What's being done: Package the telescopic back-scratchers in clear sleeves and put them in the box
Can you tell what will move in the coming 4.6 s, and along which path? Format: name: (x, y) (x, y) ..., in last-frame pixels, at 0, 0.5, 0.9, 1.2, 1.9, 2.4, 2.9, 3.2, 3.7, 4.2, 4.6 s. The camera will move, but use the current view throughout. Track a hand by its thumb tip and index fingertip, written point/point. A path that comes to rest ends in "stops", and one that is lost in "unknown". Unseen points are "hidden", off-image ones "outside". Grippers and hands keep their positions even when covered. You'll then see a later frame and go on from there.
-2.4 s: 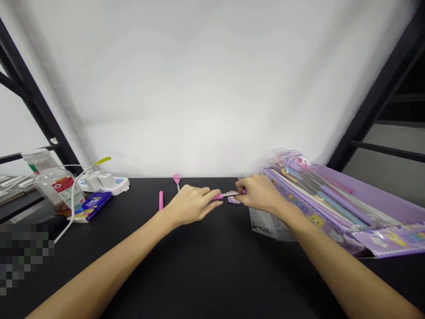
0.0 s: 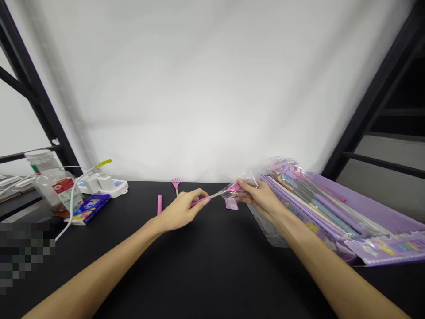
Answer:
pink telescopic back-scratcher: (214, 195) (226, 190) (218, 192) (232, 185) (239, 183) (246, 183) (239, 186) (237, 189) (236, 200) (222, 248) (220, 255)
clear plastic sleeve: (244, 180) (241, 183) (235, 187) (264, 178) (245, 182) (249, 182) (243, 183) (242, 184) (236, 199) (221, 248) (220, 255)
left hand: (210, 199)/(210, 203) (216, 196)/(221, 196) (212, 200)/(210, 197) (204, 195)/(202, 189) (214, 206)/(217, 202) (213, 225)/(218, 200) (221, 205)/(211, 210) (222, 207)/(213, 201) (217, 202)/(216, 194) (210, 195)/(205, 183) (212, 213)/(207, 188)
right hand: (234, 180)/(235, 185) (211, 206)/(212, 216) (235, 179)/(228, 181) (251, 169)/(248, 171) (239, 176)/(234, 181) (240, 178)/(239, 173) (233, 183)/(229, 177) (228, 194)/(227, 177) (229, 204)/(224, 186) (226, 266)/(221, 252) (230, 210)/(229, 196)

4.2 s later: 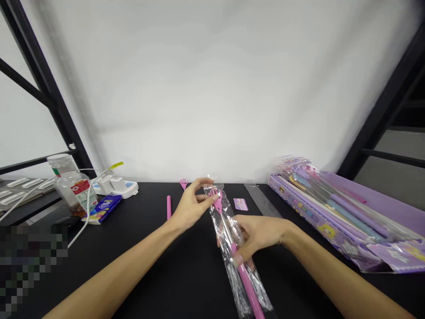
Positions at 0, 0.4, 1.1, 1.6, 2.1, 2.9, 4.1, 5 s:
pink telescopic back-scratcher: (234, 248) (232, 256) (232, 262) (232, 262) (232, 263) (234, 276) (231, 278) (227, 279)
clear plastic sleeve: (234, 248) (232, 256) (232, 262) (232, 262) (232, 263) (233, 269) (231, 271) (227, 272)
small pink label card: (240, 204) (240, 204) (240, 206) (241, 204) (241, 205) (230, 197) (236, 199) (233, 208)
left hand: (219, 195)/(214, 184) (222, 213)/(216, 188) (225, 221)/(220, 194) (225, 221)/(220, 193) (225, 221)/(220, 191) (231, 230)/(224, 190) (232, 231)/(225, 184) (232, 229)/(225, 184)
right hand: (238, 267)/(232, 253) (240, 211)/(238, 196) (240, 211)/(242, 203) (240, 212)/(243, 200) (240, 211)/(247, 205) (228, 199)/(228, 200) (233, 210)/(227, 197) (234, 200)/(229, 198)

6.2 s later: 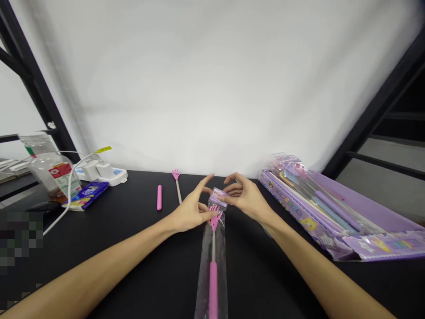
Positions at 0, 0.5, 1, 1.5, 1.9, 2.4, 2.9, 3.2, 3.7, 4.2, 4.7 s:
pink telescopic back-scratcher: (213, 262) (251, 194) (324, 193) (319, 195) (323, 193) stops
clear plastic sleeve: (213, 257) (251, 194) (322, 191) (316, 193) (321, 191) stops
small pink label card: (219, 197) (218, 155) (294, 154) (283, 156) (289, 157) hidden hidden hidden hidden hidden hidden
pink handle grip: (159, 198) (159, 198) (159, 198) (159, 198) (159, 198) (159, 198) (160, 198) (162, 192) (186, 196) (189, 195) (190, 196)
telescopic metal rod with pink claw: (178, 188) (178, 188) (178, 188) (178, 188) (178, 188) (178, 188) (178, 188) (186, 198) (243, 180) (239, 180) (239, 185)
left hand: (220, 214)/(214, 175) (224, 160)/(216, 151) (299, 190)/(296, 184) (297, 189)/(298, 179) (292, 190)/(295, 175) (263, 197)/(270, 198) (168, 187)/(163, 183) (169, 192)/(172, 188) (198, 195)/(201, 196) (200, 193)/(204, 195) (203, 195)/(205, 196)
right hand: (219, 198)/(228, 185) (238, 185)/(243, 183) (311, 181)/(309, 174) (306, 185)/(310, 179) (314, 181)/(315, 178) (275, 171)/(272, 173) (183, 191)/(189, 190) (189, 205)/(187, 197) (226, 183)/(229, 184) (231, 173)/(228, 181) (235, 181)/(228, 184)

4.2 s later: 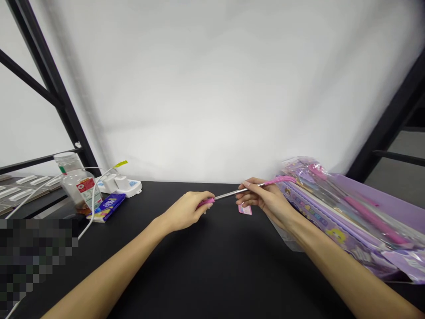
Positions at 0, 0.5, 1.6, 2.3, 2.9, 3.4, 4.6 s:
pink handle grip: (201, 205) (203, 206) (212, 202) (207, 206) (176, 213) (176, 199) (104, 212)
telescopic metal rod with pink claw: (252, 188) (253, 193) (247, 185) (240, 190) (240, 185) (239, 181) (215, 186)
left hand: (212, 203)/(217, 204) (216, 204)/(218, 206) (218, 203)/(215, 213) (225, 204)/(222, 200) (219, 200)/(215, 203) (210, 193)/(206, 195) (221, 189)/(215, 188)
right hand: (243, 182)/(241, 189) (248, 190)/(241, 193) (245, 182)/(246, 185) (237, 187)/(234, 188) (244, 180)/(242, 184) (261, 170)/(260, 173) (260, 169)/(254, 178)

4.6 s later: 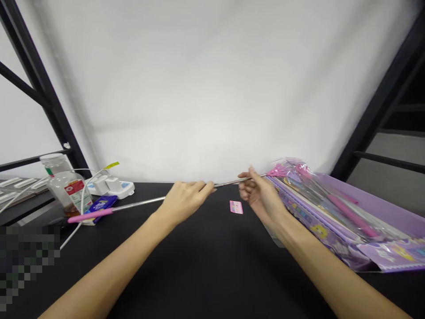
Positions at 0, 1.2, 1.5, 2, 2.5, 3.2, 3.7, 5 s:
pink handle grip: (91, 215) (151, 192) (165, 206) (192, 188) (197, 198) (201, 203) (200, 207) (197, 209)
telescopic metal rod with pink claw: (206, 187) (231, 178) (224, 186) (245, 178) (232, 186) (230, 187) (233, 196) (229, 202)
clear plastic sleeve: (272, 234) (272, 234) (272, 234) (272, 234) (269, 224) (267, 218) (255, 184) (251, 181)
left hand: (211, 190)/(206, 189) (194, 188)/(188, 189) (209, 196)/(214, 181) (197, 191)/(197, 190) (210, 197)/(209, 193) (212, 200)/(215, 203) (215, 205)/(218, 207) (211, 209)/(214, 208)
right hand: (248, 170)/(243, 179) (280, 159)/(275, 169) (251, 170)/(244, 178) (266, 165)/(259, 174) (233, 178)/(229, 189) (257, 214)/(261, 201) (250, 179)/(253, 184) (253, 174)/(256, 187)

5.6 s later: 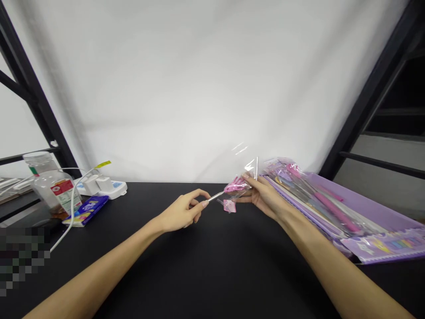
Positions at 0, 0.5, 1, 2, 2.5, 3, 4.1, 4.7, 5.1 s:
pink handle grip: (196, 206) (203, 204) (210, 201) (217, 201) (220, 204) (221, 208) (219, 213) stops
telescopic metal rod with pink claw: (225, 191) (228, 182) (240, 179) (247, 173) (237, 170) (235, 173) (232, 174) (223, 177) (222, 178)
clear plastic sleeve: (239, 173) (235, 178) (240, 179) (243, 179) (232, 183) (232, 184) (234, 173) (224, 175) (222, 177)
left hand: (210, 203)/(212, 201) (211, 204)/(210, 198) (214, 201)/(209, 210) (217, 210)/(215, 215) (220, 217)/(211, 219) (219, 214)/(213, 220) (225, 217)/(223, 216) (219, 220)/(217, 223) (220, 223)/(217, 223)
right hand: (242, 174)/(240, 179) (224, 182)/(218, 188) (222, 187)/(219, 188) (225, 185)/(222, 181) (227, 185)/(229, 177) (226, 188)/(225, 180) (232, 164)/(227, 169) (220, 166)/(220, 171) (218, 170)/(219, 173)

